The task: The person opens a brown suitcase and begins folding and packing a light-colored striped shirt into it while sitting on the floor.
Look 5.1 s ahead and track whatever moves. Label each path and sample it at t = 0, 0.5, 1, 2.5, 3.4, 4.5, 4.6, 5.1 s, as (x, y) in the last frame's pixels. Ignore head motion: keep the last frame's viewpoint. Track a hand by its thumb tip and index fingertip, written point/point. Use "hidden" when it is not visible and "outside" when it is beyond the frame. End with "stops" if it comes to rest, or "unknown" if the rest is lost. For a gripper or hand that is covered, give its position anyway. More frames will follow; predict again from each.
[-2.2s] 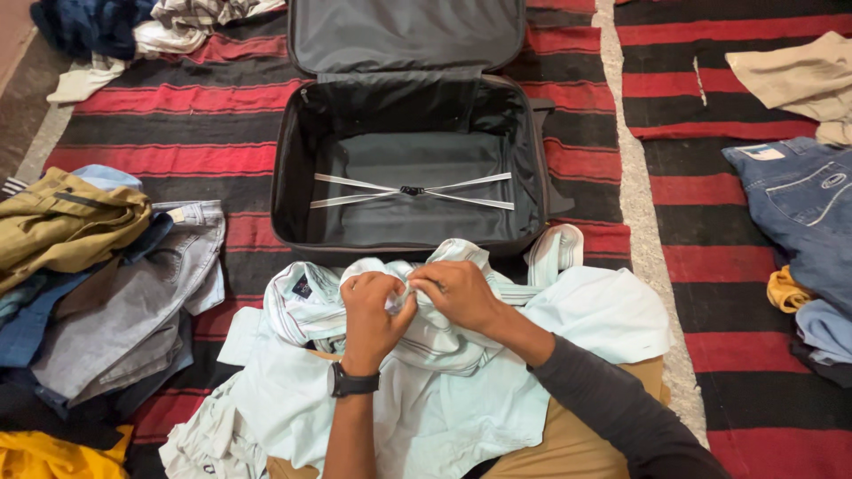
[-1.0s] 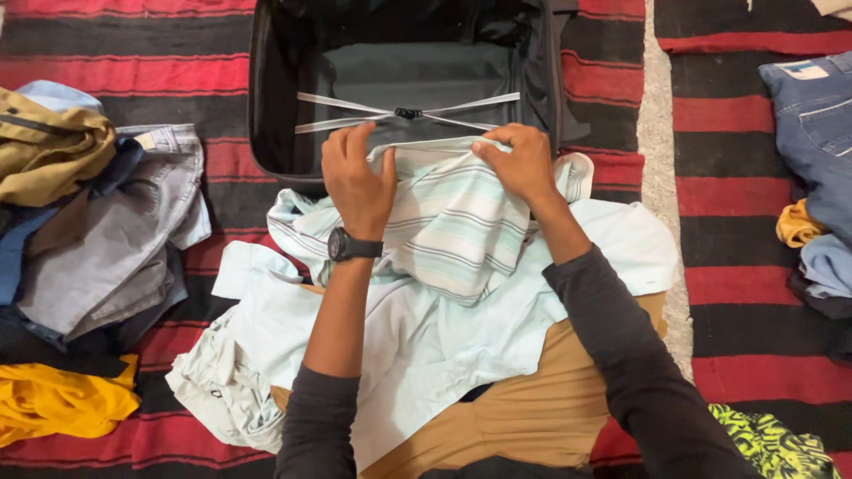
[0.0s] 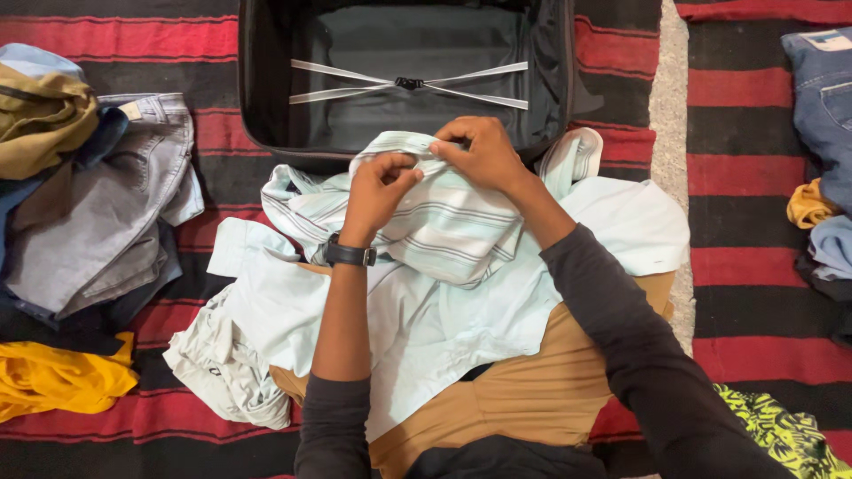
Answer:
light striped button-up shirt: (437, 216) (436, 221) (441, 226) (438, 230) (432, 226) (422, 224) stops
left hand: (416, 172)/(412, 168) (414, 177)/(419, 189) (420, 187)/(411, 178) (414, 187)/(409, 184) (416, 182)/(410, 172) (391, 170)/(399, 173) (392, 170)/(400, 174) (404, 169)/(405, 180)
right hand: (433, 150)/(436, 143) (428, 169)/(433, 161) (427, 177)/(431, 170) (422, 188)/(421, 175) (427, 175)/(420, 165) (408, 180)/(405, 173) (409, 182)/(406, 175) (415, 185)/(413, 178)

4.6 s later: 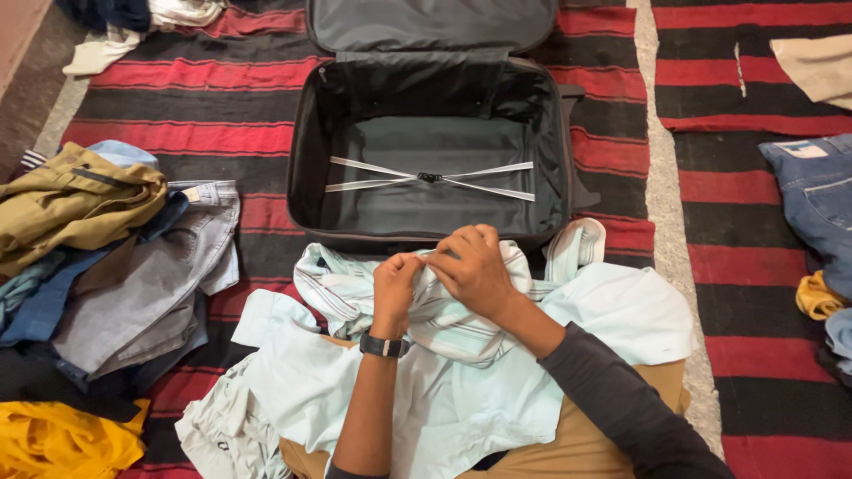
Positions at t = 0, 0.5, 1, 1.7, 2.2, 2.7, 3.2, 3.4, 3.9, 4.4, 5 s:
light striped button-up shirt: (442, 309) (442, 303) (447, 305) (448, 306) (446, 313) (448, 311) (448, 311) (446, 311) (447, 317) (446, 309) (449, 288)
left hand: (416, 256)/(423, 260) (426, 256)/(427, 266) (432, 270)/(433, 268) (436, 276)/(437, 273) (428, 272)/(428, 266) (427, 274)/(424, 268) (432, 277)/(431, 263) (429, 272)/(428, 260) (425, 265)/(426, 256) (425, 273)/(424, 267) (419, 247)/(414, 241)
right hand: (431, 265)/(429, 259) (436, 269)/(435, 262) (438, 272)/(436, 260) (439, 275)/(441, 269) (436, 272)/(439, 266) (437, 272)/(439, 267) (435, 273)/(444, 270) (436, 270)/(442, 265) (439, 268)/(437, 258) (436, 264)/(431, 264) (468, 230)/(467, 221)

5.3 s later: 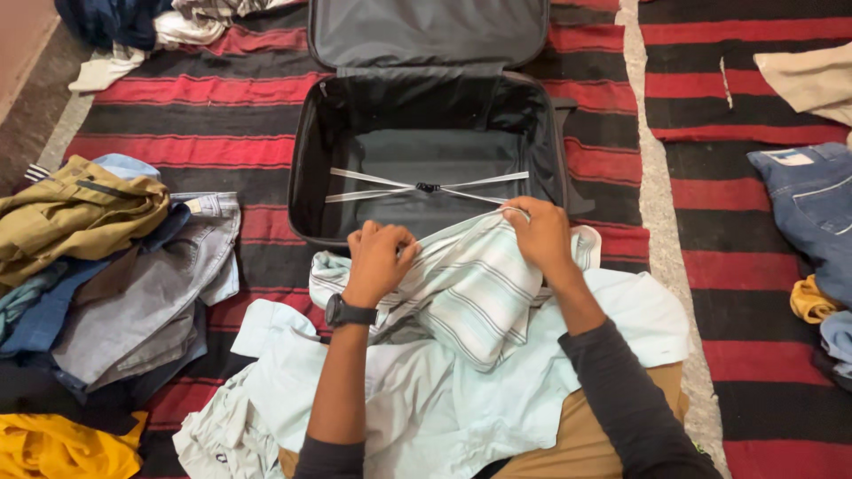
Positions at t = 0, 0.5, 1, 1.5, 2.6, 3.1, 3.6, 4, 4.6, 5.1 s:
light striped button-up shirt: (459, 279) (457, 295) (460, 297) (466, 302) (461, 300) (464, 304) stops
left hand: (418, 248)/(412, 247) (423, 251)/(419, 235) (449, 270)/(442, 257) (450, 264)/(445, 260) (445, 261)/(441, 261) (460, 267)/(453, 265) (456, 262)/(446, 264) (450, 254)/(449, 245) (441, 248)/(437, 245) (442, 252)/(441, 251)
right hand: (505, 212)/(505, 205) (457, 246)/(455, 232) (466, 251)/(463, 240) (490, 249)/(482, 241) (469, 253)/(469, 249) (460, 252)/(467, 250) (451, 250)/(452, 258) (452, 239)/(450, 242) (449, 240)/(447, 239) (446, 244)/(449, 243)

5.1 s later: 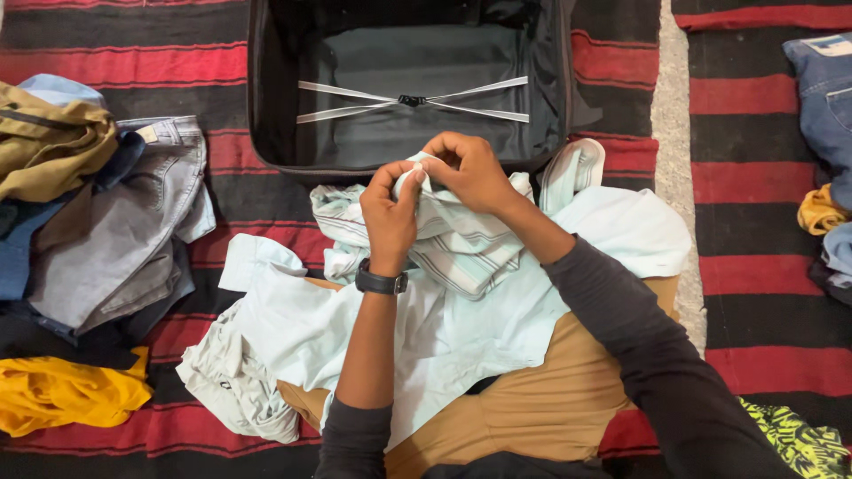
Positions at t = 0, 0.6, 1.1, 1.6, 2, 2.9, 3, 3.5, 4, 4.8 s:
light striped button-up shirt: (450, 232) (453, 232) (453, 234) (452, 235) (452, 233) (441, 240) (443, 241) (442, 242) (443, 245) (456, 201)
left hand: (419, 172)/(419, 171) (417, 182)/(416, 180) (416, 182)/(415, 178) (418, 190)/(406, 187) (418, 195)/(413, 174) (404, 181)/(404, 178) (406, 181)/(405, 179) (399, 185)/(406, 181) (404, 188)/(411, 192) (408, 185)/(397, 170)
right hand: (424, 163)/(427, 161) (425, 170)/(422, 168) (425, 173)/(420, 169) (426, 188)/(420, 182) (423, 190)/(418, 187) (417, 178)/(419, 173) (416, 179)/(420, 175) (418, 189)/(425, 182) (414, 197)/(420, 185) (492, 130)/(488, 129)

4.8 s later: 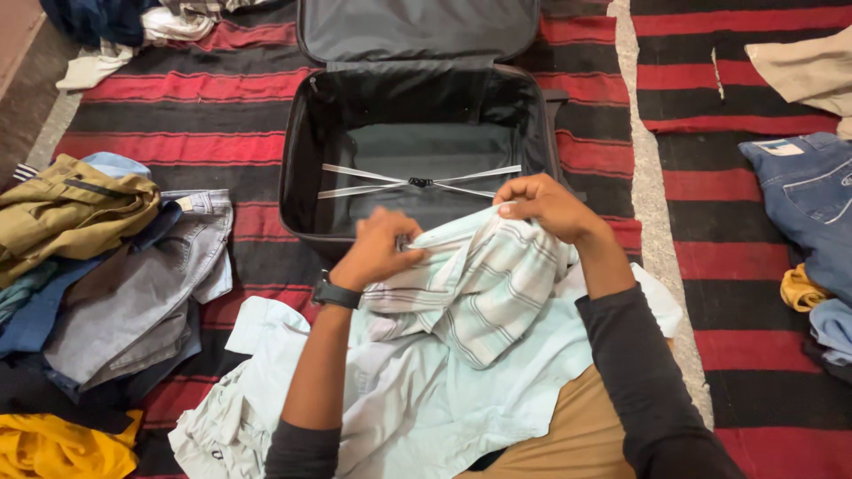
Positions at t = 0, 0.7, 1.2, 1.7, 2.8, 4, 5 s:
light striped button-up shirt: (466, 273) (460, 269) (463, 287) (453, 288) (461, 304) stops
left hand: (425, 257)/(415, 244) (415, 245)/(398, 228) (425, 277)/(416, 258) (404, 255)/(410, 256) (415, 273)/(408, 268) (415, 267)/(413, 268) (424, 255)/(422, 251)
right hand: (499, 214)/(496, 213) (472, 197)/(469, 190) (425, 226)/(423, 210) (413, 233)/(420, 224) (416, 261)/(421, 253) (423, 265)/(420, 260) (432, 250)/(433, 259)

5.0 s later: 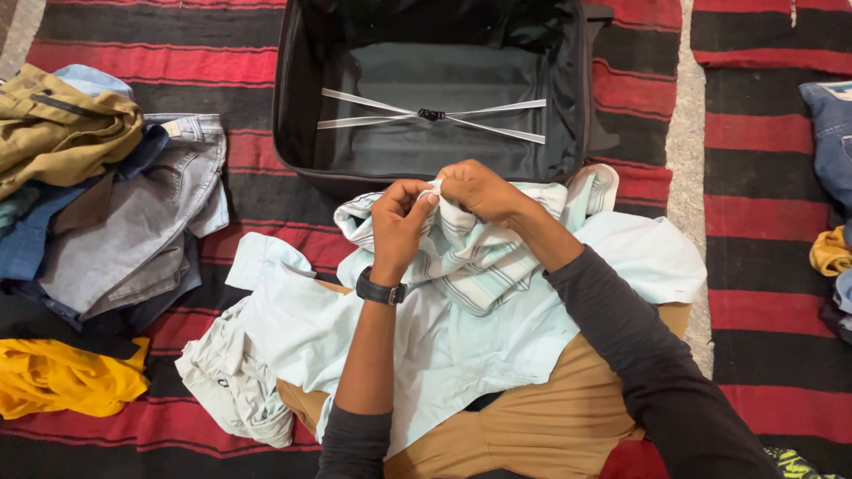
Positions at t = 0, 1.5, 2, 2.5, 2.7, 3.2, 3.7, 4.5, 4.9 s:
light striped button-up shirt: (469, 247) (471, 248) (470, 248) (472, 250) (475, 251) (473, 253) (460, 234) (454, 229) (454, 226)
left hand: (432, 195)/(430, 191) (435, 217)/(434, 195) (422, 203)/(420, 199) (419, 206)/(415, 200) (418, 207)/(417, 201) (417, 199)/(416, 201) (392, 204)/(384, 177) (379, 182)/(363, 180) (387, 194)/(365, 166)
right hand: (441, 189)/(442, 199) (442, 214)/(433, 204) (432, 200)/(431, 196) (427, 205)/(432, 199) (428, 202)/(437, 198) (425, 216)/(426, 206) (472, 154)/(463, 149) (445, 248)/(469, 232) (425, 219)/(439, 202)

